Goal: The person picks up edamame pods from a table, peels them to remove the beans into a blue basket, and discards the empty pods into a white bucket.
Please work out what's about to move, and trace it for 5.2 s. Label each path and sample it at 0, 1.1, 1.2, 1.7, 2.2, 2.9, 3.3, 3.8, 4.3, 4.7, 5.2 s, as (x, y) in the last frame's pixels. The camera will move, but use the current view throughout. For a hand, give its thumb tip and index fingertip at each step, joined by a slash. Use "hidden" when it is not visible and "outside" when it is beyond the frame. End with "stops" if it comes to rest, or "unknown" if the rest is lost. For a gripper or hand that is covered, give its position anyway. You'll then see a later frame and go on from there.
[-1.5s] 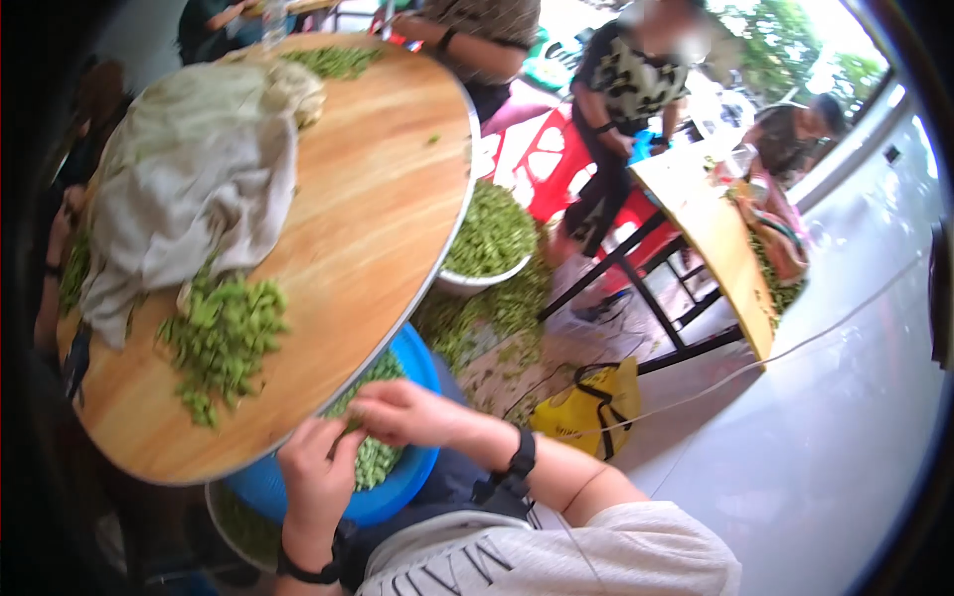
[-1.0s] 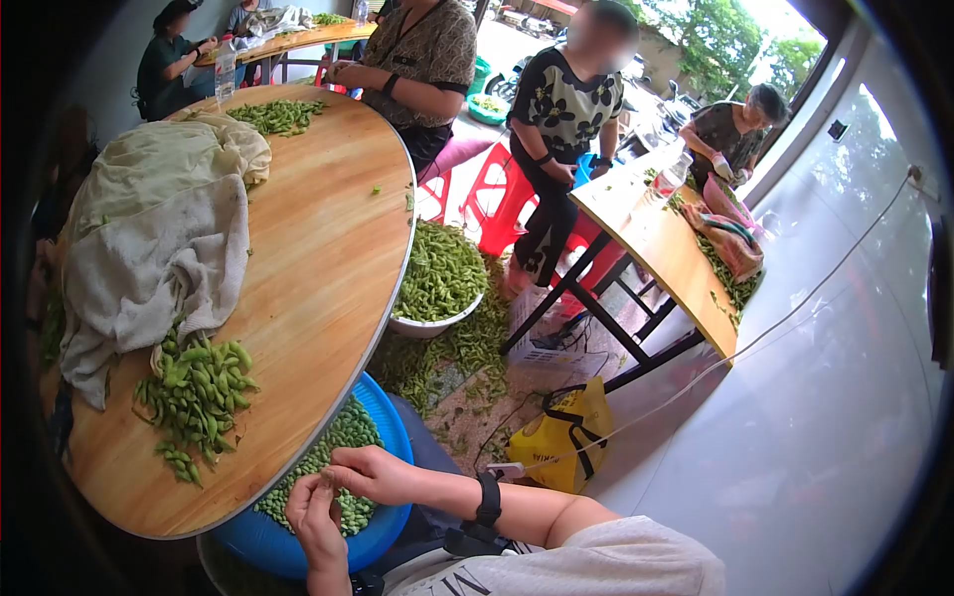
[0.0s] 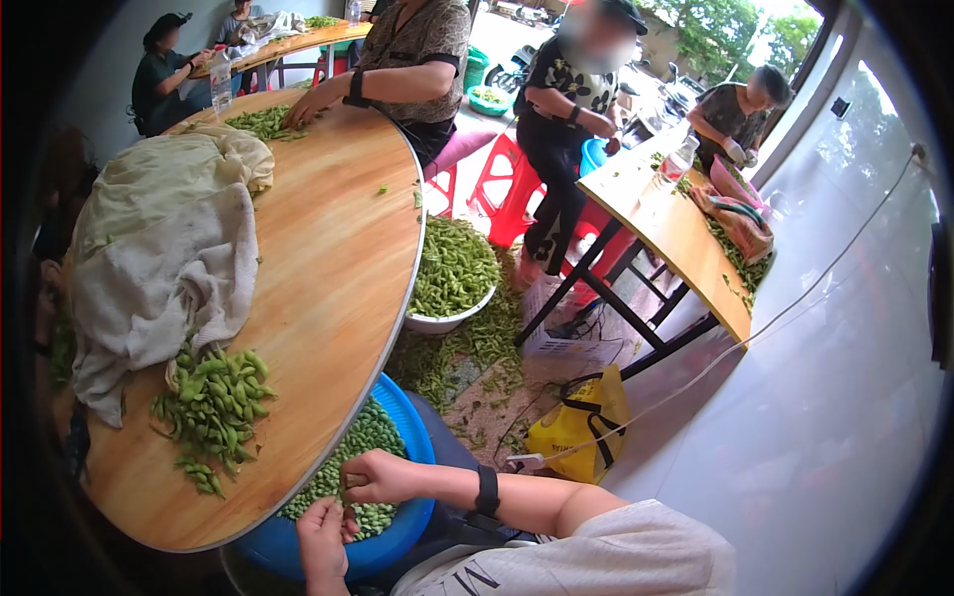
green edamame pod: (341, 502) (330, 507) (337, 505) (340, 519) (332, 522) (331, 531) (320, 532) hidden hidden hidden hidden
green edamame pod: hidden hidden hidden hidden hidden hidden hidden (207, 490) (241, 523) (282, 516) (305, 502)
left hand: (335, 502)/(345, 504) (330, 513)/(319, 493) (328, 513)/(318, 495) (317, 509)/(317, 506) (317, 509)/(318, 504) (318, 518)/(317, 517) (318, 535)/(320, 533) (249, 589)/(240, 581) (244, 528)/(244, 514) (294, 523)/(279, 511) (328, 507)/(317, 503)
right hand: (350, 500)/(353, 487) (345, 518)/(348, 506) (346, 505)/(346, 494) (340, 506)/(347, 499) (342, 519)/(347, 511) (324, 521)/(336, 508) (327, 536)/(330, 528) (219, 500)/(227, 486) (250, 525)/(257, 517) (278, 493)/(290, 516) (308, 495)/(317, 506)

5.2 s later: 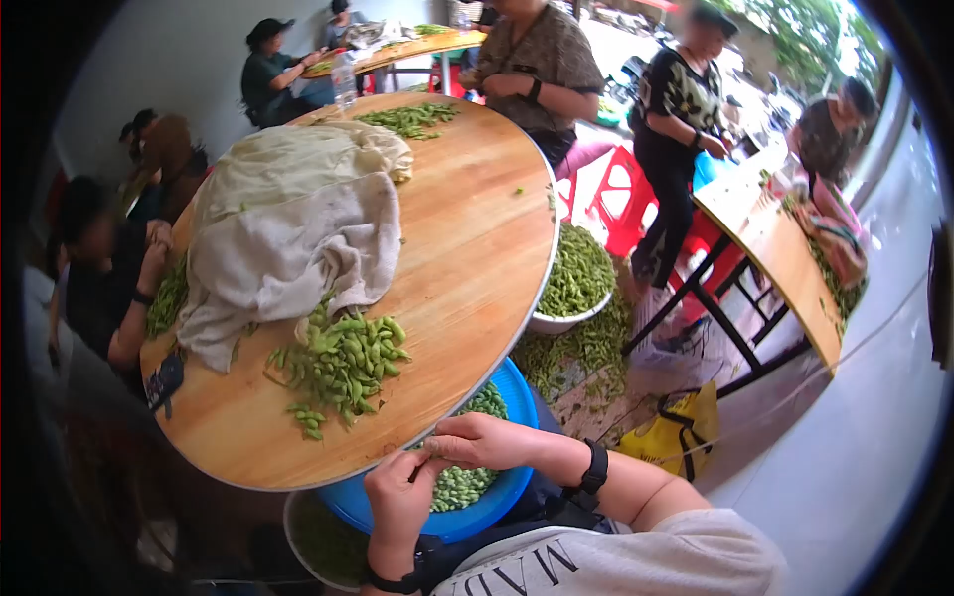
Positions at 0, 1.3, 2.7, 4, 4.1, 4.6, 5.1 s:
green edamame pod: (420, 451) (401, 508) hidden hidden hidden hidden hidden
green edamame pod: hidden hidden (276, 382) (396, 491) (403, 494) (423, 492) (431, 488)
left hand: (440, 460)/(431, 454) (397, 510)/(403, 509) (282, 390)/(275, 388) (400, 495)/(402, 490) (403, 493)/(410, 493) (420, 488)/(430, 491) (421, 484)/(427, 486)
right hand: (428, 443)/(430, 457) (395, 526)/(404, 504) (444, 467)/(440, 464) (393, 488)/(409, 501) (403, 492)/(420, 502) (424, 486)/(434, 493) (432, 491)/(444, 484)

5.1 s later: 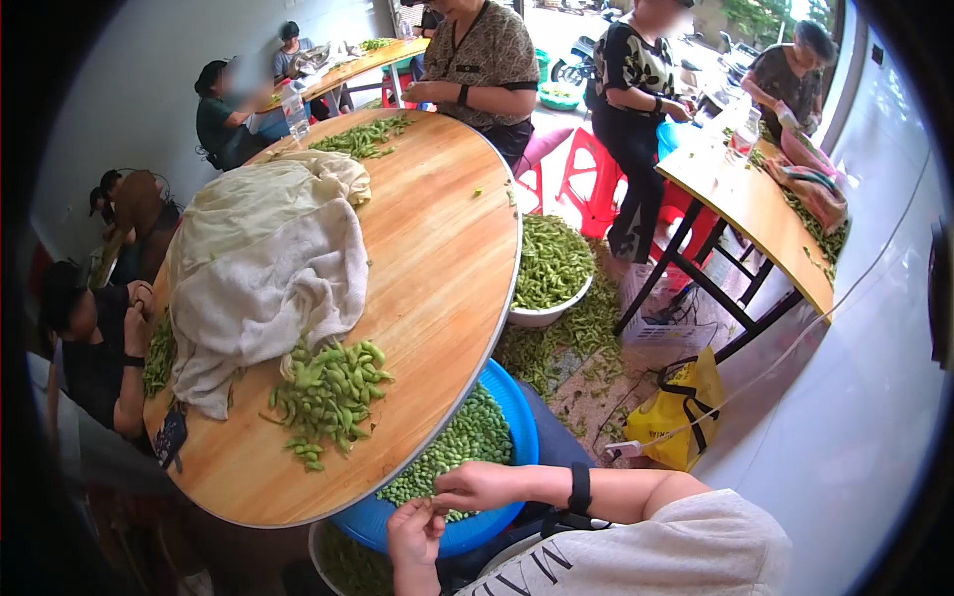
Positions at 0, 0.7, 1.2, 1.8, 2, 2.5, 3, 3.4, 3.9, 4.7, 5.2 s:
green edamame pod: (273, 395) (273, 395) (273, 395) (273, 395) (274, 388) (370, 493) (399, 497) (408, 493) (409, 492) (417, 496) (431, 498)
left hand: (426, 499)/(433, 500) (422, 493)/(425, 496) (425, 508)/(430, 515) (260, 400)/(253, 389) (266, 390)/(261, 379) (376, 496)/(366, 488) (404, 509)/(393, 507) (409, 504)/(401, 505) (411, 503)/(405, 504) (401, 497)/(409, 501) (421, 496)/(426, 500)
right hand: (437, 505)/(449, 496) (429, 500)/(423, 484) (435, 503)/(432, 497) (435, 473)/(435, 465) (449, 469)/(445, 461) (382, 487)/(391, 487) (394, 484)/(416, 508) (403, 483)/(426, 502) (405, 487)/(424, 503) (419, 491)/(437, 503) (437, 496)/(435, 490)

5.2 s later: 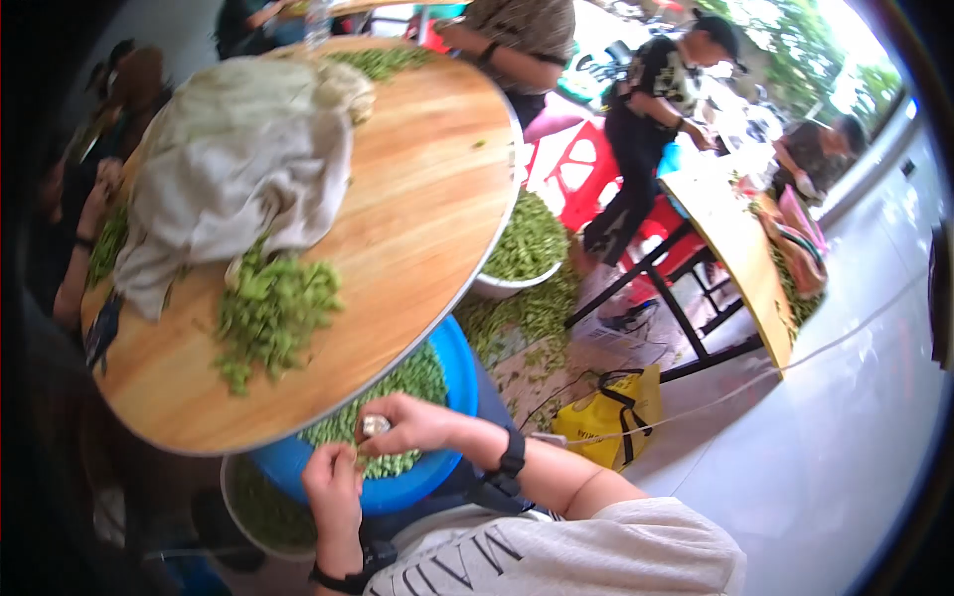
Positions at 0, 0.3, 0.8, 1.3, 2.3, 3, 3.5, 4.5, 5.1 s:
green edamame pod: (221, 358) (221, 358) (221, 358) (221, 358) (322, 445) (349, 456) (354, 445) (335, 456) (343, 454)
left hand: (349, 447)/(354, 452) (359, 442)/(360, 444) (365, 436)/(362, 429) (267, 509)/(260, 519) (322, 460)/(314, 444) (349, 471)/(341, 459) (354, 460)/(352, 449) (340, 462)/(327, 445) (348, 465)/(344, 452)
right hand: (367, 451)/(365, 443) (386, 435)/(388, 426) (385, 443)/(393, 437) (392, 426)/(377, 414) (321, 442)/(332, 439) (348, 439)/(364, 467) (360, 427)/(371, 456) (350, 447)/(357, 468) (345, 443)/(355, 462)

